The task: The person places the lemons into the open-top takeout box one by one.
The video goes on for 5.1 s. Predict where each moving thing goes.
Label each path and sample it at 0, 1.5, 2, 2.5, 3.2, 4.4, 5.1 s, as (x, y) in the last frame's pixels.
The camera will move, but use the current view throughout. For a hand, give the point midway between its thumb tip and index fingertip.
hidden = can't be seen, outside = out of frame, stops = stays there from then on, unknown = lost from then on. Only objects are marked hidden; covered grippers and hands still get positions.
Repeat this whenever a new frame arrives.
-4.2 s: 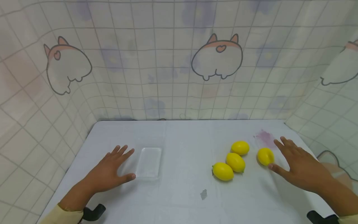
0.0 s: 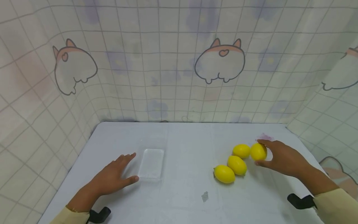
yellow lemon: (258, 152) (234, 149) (228, 150) (221, 150) (213, 150) (196, 152) (189, 154)
right hand: (251, 152) (230, 149) (224, 149) (217, 149) (210, 149) (194, 152) (186, 153)

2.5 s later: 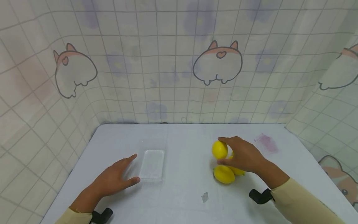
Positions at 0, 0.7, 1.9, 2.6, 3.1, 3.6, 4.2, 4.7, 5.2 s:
yellow lemon: (220, 150) (212, 150) (195, 153) (188, 154) (183, 155) (178, 156) (172, 157) (166, 157) (161, 158)
right hand: (216, 149) (208, 150) (193, 152) (185, 154) (181, 154) (176, 155) (170, 155) (164, 156) (160, 157)

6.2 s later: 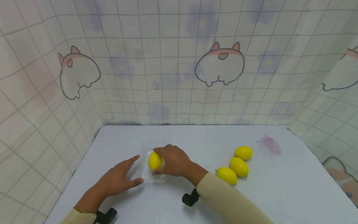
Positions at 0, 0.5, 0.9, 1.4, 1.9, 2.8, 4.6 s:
yellow lemon: (155, 161) (152, 163) (150, 164) (147, 165) stops
right hand: (154, 160) (151, 161) (149, 162) (147, 163) (145, 164) (146, 164) (173, 161)

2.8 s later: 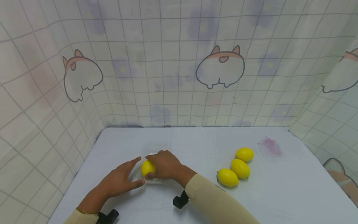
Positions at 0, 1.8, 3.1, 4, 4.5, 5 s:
right hand: (147, 165) (174, 162) (199, 164) (214, 168) (222, 170) (225, 171)

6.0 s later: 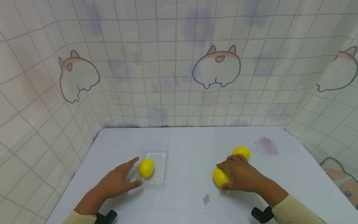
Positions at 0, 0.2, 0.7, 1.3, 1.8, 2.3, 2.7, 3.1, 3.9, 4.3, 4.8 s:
yellow lemon: (222, 177) (223, 177) (223, 177) (218, 178) (214, 177) (207, 174) (200, 170) (191, 165) (180, 161) (172, 160) (166, 160)
right hand: (217, 175) (218, 175) (222, 172) (216, 175) (210, 174) (203, 172) (197, 168) (188, 163) (177, 159) (170, 158) (164, 158)

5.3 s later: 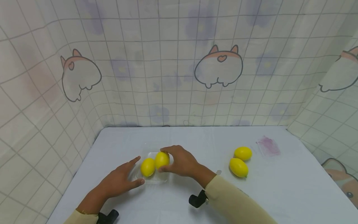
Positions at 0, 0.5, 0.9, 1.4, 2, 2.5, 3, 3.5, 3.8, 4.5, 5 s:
yellow lemon: (162, 161) (160, 164) (160, 167) stops
right hand: (160, 158) (158, 161) (159, 164) (159, 164) (162, 164) (168, 165) (179, 163) (188, 160) (192, 160) (205, 158) (212, 158)

